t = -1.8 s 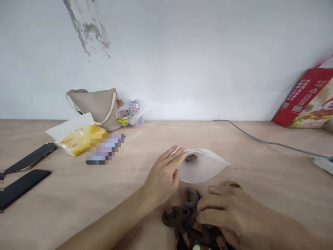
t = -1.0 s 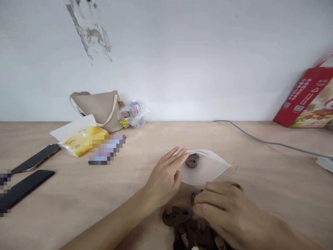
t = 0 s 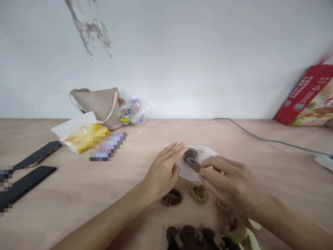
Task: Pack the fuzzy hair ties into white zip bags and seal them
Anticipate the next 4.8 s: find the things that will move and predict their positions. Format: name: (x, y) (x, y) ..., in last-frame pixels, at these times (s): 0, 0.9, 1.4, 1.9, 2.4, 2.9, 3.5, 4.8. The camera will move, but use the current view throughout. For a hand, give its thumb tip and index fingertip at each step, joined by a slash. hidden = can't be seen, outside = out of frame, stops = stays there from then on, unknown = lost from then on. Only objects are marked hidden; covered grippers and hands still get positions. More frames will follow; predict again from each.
olive fuzzy hair tie: (199, 194) (192, 155) (199, 154) (200, 155) (200, 155) hidden hidden hidden
olive fuzzy hair tie: (224, 205) (224, 205) (221, 199) (189, 165) (189, 165) (189, 166) hidden hidden
olive fuzzy hair tie: (232, 182) (232, 182) (232, 182) (233, 184) (217, 182) (199, 165) hidden hidden
olive fuzzy hair tie: (235, 228) (235, 228) (235, 228) (235, 228) (235, 228) (217, 215) (198, 167) hidden
right hand: (205, 181)/(203, 188) (212, 179)/(201, 178) (233, 206)/(233, 218) (232, 177)/(230, 177) (222, 193)/(218, 201) (231, 221)/(225, 229) (218, 192)/(212, 200) (183, 209)/(177, 216)

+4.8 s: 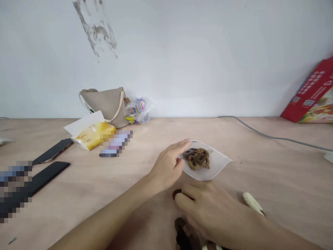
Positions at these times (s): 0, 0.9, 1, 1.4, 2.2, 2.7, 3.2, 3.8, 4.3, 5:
white translucent zip bag: (204, 160) (201, 158) (202, 158) (201, 158) (196, 155) (187, 147) (191, 149) (205, 161) (207, 164) (203, 159)
brown fuzzy hair tie: hidden (183, 216) (191, 201) (191, 163) hidden hidden hidden hidden hidden hidden
brown fuzzy hair tie: hidden hidden hidden (216, 232) (197, 169) hidden hidden hidden hidden hidden
cream fuzzy hair tie: (253, 203) (253, 203) (253, 203) (253, 203) (253, 203) (253, 203) (253, 203) (256, 205) (224, 184) (194, 163)
left hand: (177, 160)/(195, 142) (177, 158)/(193, 140) (177, 158)/(192, 139) (179, 157)/(192, 139) (180, 158)/(192, 139) (168, 146)/(179, 132) (168, 149)/(180, 132) (179, 161)/(197, 141) (183, 163)/(196, 139) (181, 160)/(189, 134)
right hand: (190, 201)/(184, 206) (200, 217)/(188, 218) (200, 199)/(195, 201) (221, 204)/(218, 214) (208, 172)/(202, 162) (224, 156)/(209, 151) (223, 150)/(214, 150) (249, 193)/(245, 190) (235, 189)/(224, 186) (242, 193)/(230, 188)

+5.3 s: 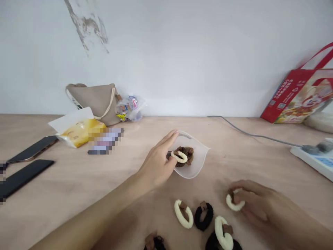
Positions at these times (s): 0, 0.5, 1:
cream fuzzy hair tie: (235, 201) (187, 159) (186, 158)
cream fuzzy hair tie: (224, 233) (224, 233) (221, 210)
right hand: (249, 207)/(231, 205) (225, 211)/(218, 213) (232, 214)/(219, 209)

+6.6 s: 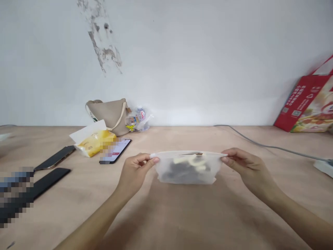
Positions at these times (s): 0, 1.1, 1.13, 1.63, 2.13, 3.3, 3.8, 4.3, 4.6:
white translucent zip bag: (187, 167) (192, 176) (189, 176) (218, 183) (202, 202) (195, 195) (204, 205) (210, 214) (191, 212)
left hand: (160, 158)/(159, 164) (165, 170)/(169, 173) (164, 170)/(168, 172) (154, 181)/(157, 183) (169, 218)/(180, 227) (202, 212)/(203, 184) (182, 218)/(184, 188) outside/(207, 241) outside
right hand: (220, 157)/(219, 159) (189, 167)/(181, 172) (193, 168)/(186, 172) (238, 193)/(220, 192) (260, 249)/(244, 236) (208, 203)/(199, 181) (229, 211)/(217, 183) (246, 208)/(234, 194) (237, 215)/(223, 198)

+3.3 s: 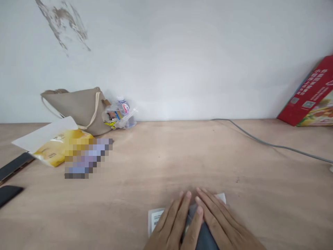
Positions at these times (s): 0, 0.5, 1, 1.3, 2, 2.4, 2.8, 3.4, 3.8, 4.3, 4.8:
white translucent zip bag: (190, 222) (202, 241) outside outside outside (203, 243) outside (182, 163) (195, 177) (191, 189) (194, 205)
left hand: (198, 246)/(201, 210) outside/(175, 217) outside outside outside (156, 221)/(144, 208) (153, 232)/(154, 239) (156, 167)/(161, 165) (164, 178)/(170, 172) (159, 184)/(162, 186) (168, 204)/(157, 211)
right hand: (206, 231)/(195, 202) (234, 243)/(220, 209) outside/(241, 220) outside/(228, 234) (251, 239)/(236, 219) (245, 219)/(245, 235) (281, 247)/outside (230, 197)/(201, 185) (221, 230)/(188, 219) (231, 200)/(229, 183) (230, 203)/(232, 211)

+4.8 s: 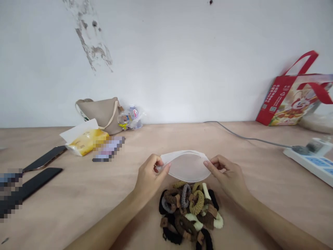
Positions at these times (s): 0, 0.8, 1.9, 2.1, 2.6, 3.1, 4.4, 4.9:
white translucent zip bag: (185, 165) (179, 160) (177, 165) (178, 165) (172, 161) (178, 163) (177, 163) (175, 164)
olive fuzzy hair tie: (196, 202) (198, 207) (166, 162) (164, 164) (160, 161) (165, 161) stops
olive fuzzy hair tie: hidden hidden (186, 163) (169, 165) (164, 160) (170, 161) stops
olive fuzzy hair tie: hidden (181, 186) (181, 186) (181, 186) (177, 188) (175, 187) (178, 155) (177, 154)
left hand: (169, 165)/(162, 168) (160, 165)/(169, 152) (156, 170)/(169, 152) (155, 169)/(167, 151) (152, 167)/(163, 148) (156, 170)/(169, 150) (156, 169)/(167, 148) (155, 168)/(167, 148)
right hand: (205, 162)/(208, 170) (209, 207)/(198, 209) (196, 170)/(195, 170) (190, 182)/(184, 186) (188, 190)/(174, 191) (185, 192)/(169, 194) unknown

